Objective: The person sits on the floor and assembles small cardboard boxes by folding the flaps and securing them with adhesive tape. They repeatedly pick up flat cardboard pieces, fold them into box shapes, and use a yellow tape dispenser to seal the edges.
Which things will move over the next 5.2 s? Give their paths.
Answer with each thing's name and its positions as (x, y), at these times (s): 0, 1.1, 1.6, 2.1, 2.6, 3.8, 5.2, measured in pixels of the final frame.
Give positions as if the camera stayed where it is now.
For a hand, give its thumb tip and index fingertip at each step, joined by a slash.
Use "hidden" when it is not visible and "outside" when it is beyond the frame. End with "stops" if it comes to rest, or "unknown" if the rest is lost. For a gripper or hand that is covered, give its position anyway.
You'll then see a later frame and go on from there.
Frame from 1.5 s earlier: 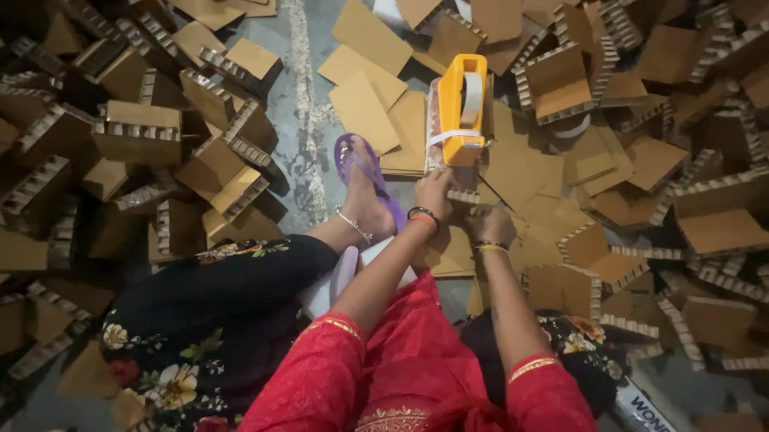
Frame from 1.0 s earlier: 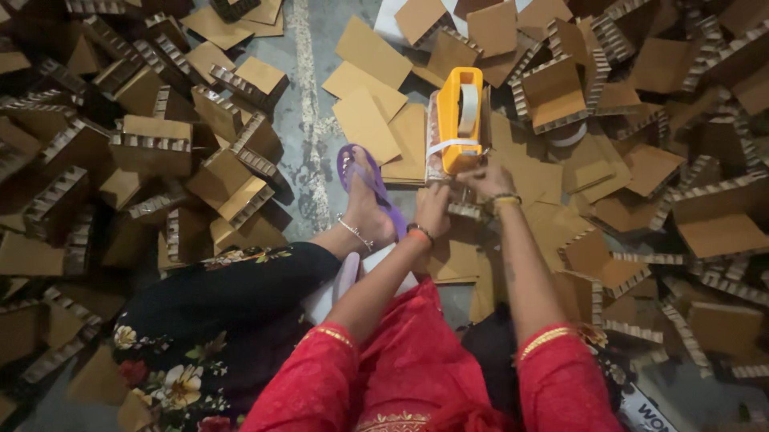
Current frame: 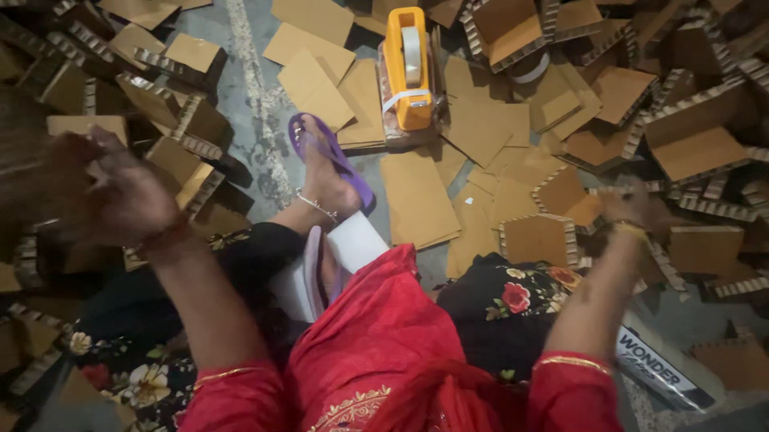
honeycomb cardboard corner piece: (36, 186) outside stops
honeycomb cardboard corner piece: (570, 199) (431, 213) (428, 214) (425, 213) (423, 212) (422, 195) (422, 188)
flat brown cardboard sheet: hidden hidden hidden hidden (516, 189) (466, 151) hidden
left hand: (87, 189)/(75, 149) (408, 187)/(401, 151) (408, 187)/(402, 151) (406, 177)/(404, 153) (420, 205)/(417, 182) (406, 187)/(410, 168) (412, 189)/(406, 165)
right hand: (608, 186)/(616, 176) (446, 196)/(433, 186) (442, 196)/(430, 186) (440, 197)/(426, 187) (433, 195)/(430, 181) (478, 166)/(481, 157) (428, 190)/(435, 170)

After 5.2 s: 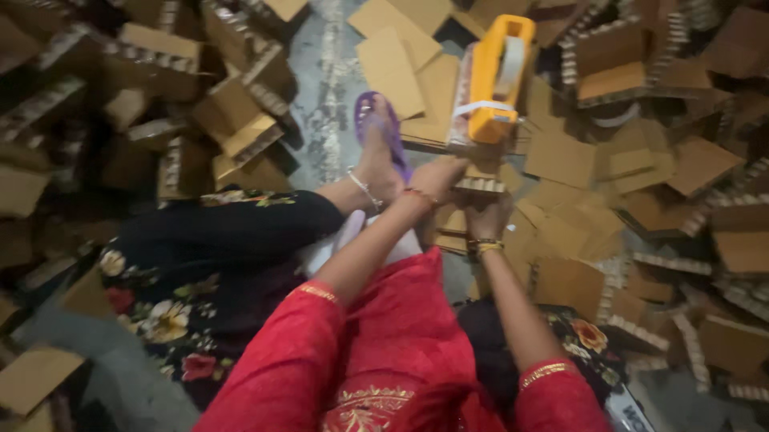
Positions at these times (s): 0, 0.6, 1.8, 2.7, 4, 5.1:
honeycomb cardboard corner piece: (473, 202) (495, 166) (477, 185) (480, 197) (484, 187) (485, 182)
left hand: (462, 199)/(464, 174) (472, 151)/(475, 152) (462, 158)/(461, 162) (452, 188)/(450, 173) (470, 161)/(472, 163) (470, 161)/(471, 164)
right hand: (471, 203)/(486, 187) (506, 79)/(516, 81) (492, 121)/(491, 124) (524, 184)/(503, 190) (529, 122)/(524, 120) (484, 187)/(508, 182)

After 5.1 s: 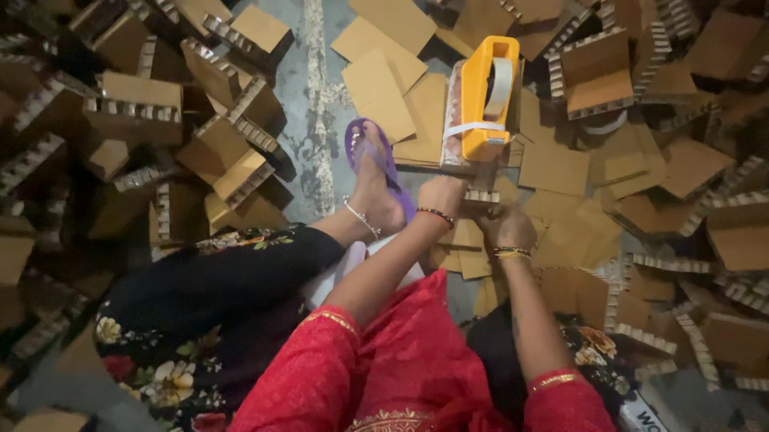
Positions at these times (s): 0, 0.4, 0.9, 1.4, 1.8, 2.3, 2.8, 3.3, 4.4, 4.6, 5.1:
honeycomb cardboard corner piece: (475, 211) (477, 221) (474, 241) (459, 208) (473, 218) (474, 214) (472, 205) (476, 199) (477, 231) (471, 235) (298, 122)
left hand: (457, 192)/(459, 194) (458, 198)/(460, 199) (455, 239)/(470, 222) (433, 219)/(421, 188) (462, 211)/(470, 182) (454, 206)/(466, 192) (465, 196)/(467, 180) (469, 192)/(463, 167) (461, 251)/(471, 239) (454, 247)/(462, 237) (282, 147)/(268, 128)
right hand: (474, 216)/(497, 209) (483, 171)/(485, 167) (477, 214)/(482, 204) (471, 218)/(487, 198) (475, 220)/(481, 199) (491, 125)/(492, 126) (478, 209)/(473, 216) (465, 214)/(487, 217) (478, 221)/(479, 213) (483, 210)/(485, 204) (605, 288)/(604, 275)

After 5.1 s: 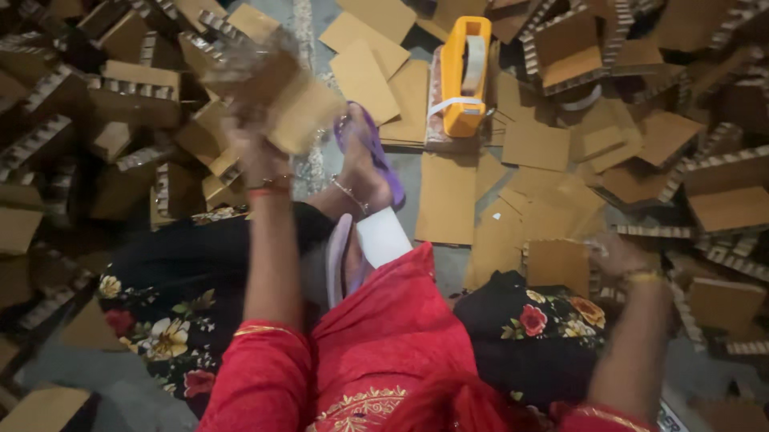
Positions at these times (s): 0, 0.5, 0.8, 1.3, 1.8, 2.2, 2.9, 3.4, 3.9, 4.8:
honeycomb cardboard corner piece: (274, 94) (110, 156) stops
honeycomb cardboard corner piece: (559, 265) (487, 179) (450, 233) (445, 243) (447, 222) (443, 216) (442, 214) (440, 218) (451, 212) (441, 216)
flat brown cardboard sheet: hidden hidden hidden hidden (533, 213) (533, 213) (533, 213) (533, 213) (537, 214) (446, 200)
left hand: (262, 123)/(248, 106) (368, 148)/(370, 148) (412, 192)/(406, 190) (412, 196)/(414, 192) (416, 183)/(420, 171) (415, 180)/(420, 172) (436, 159)/(439, 168) (443, 208)/(443, 190) (431, 201)/(444, 187) (436, 200)/(441, 186)
right hand: (587, 253)/(586, 241) (513, 219)/(517, 198) (490, 256)/(481, 237) (459, 244)/(457, 218) (466, 213)/(465, 195) (461, 208)/(460, 192) (461, 208)/(460, 175) (458, 210)/(459, 191) (526, 218)/(576, 192) (451, 208)/(460, 164)

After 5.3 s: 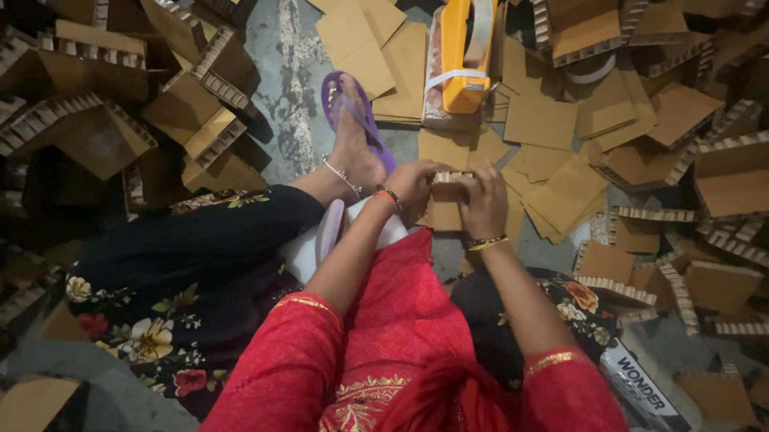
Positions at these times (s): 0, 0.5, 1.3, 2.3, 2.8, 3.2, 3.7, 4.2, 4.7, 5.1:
honeycomb cardboard corner piece: (448, 198) (450, 200) (453, 185) (453, 174) (455, 174) (453, 173) (450, 174) (455, 168) (454, 170) (456, 202)
left hand: (432, 184)/(452, 169) (445, 192)/(448, 175) (460, 182)/(448, 154) (431, 156)/(436, 153) (433, 146)/(436, 149) (431, 149)/(435, 150) (431, 148)/(435, 152) (436, 138)/(439, 143) (436, 151)/(440, 150) (441, 194)/(449, 183)
right hand: (458, 194)/(460, 175) (462, 195)/(470, 172) (444, 177)/(466, 154) (477, 116)/(479, 133) (507, 63)/(495, 93) (489, 68)/(489, 84) (479, 129)/(470, 142) (454, 162)/(457, 175) (464, 114)/(464, 113) (472, 176)/(472, 172)

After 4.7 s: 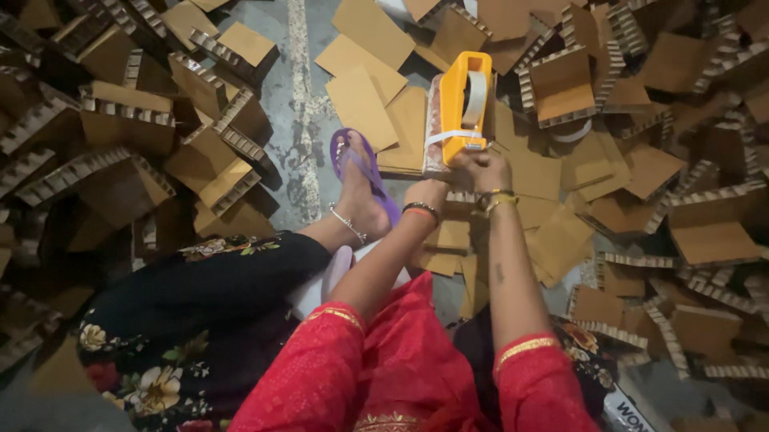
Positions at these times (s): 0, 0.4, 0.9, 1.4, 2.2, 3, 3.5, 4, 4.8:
honeycomb cardboard corner piece: (454, 218) (457, 249) (428, 208) (443, 221) (453, 216) (457, 221) (464, 228) (459, 256) (451, 250)
left hand: (436, 200)/(440, 199) (444, 243)/(452, 232) (426, 219)/(412, 207) (440, 225)/(449, 185) (433, 196)/(435, 198) (440, 201)/(442, 203) (446, 219)/(448, 215) (440, 276)/(458, 250) (433, 260)/(450, 229)
right hand: (462, 167)/(462, 166) (470, 223)/(470, 219) (444, 231)/(464, 206) (455, 219)/(457, 199) (479, 168)/(474, 180) (463, 192)/(470, 173) (467, 202)/(470, 207) (467, 232)/(467, 223) (467, 246)/(468, 225)

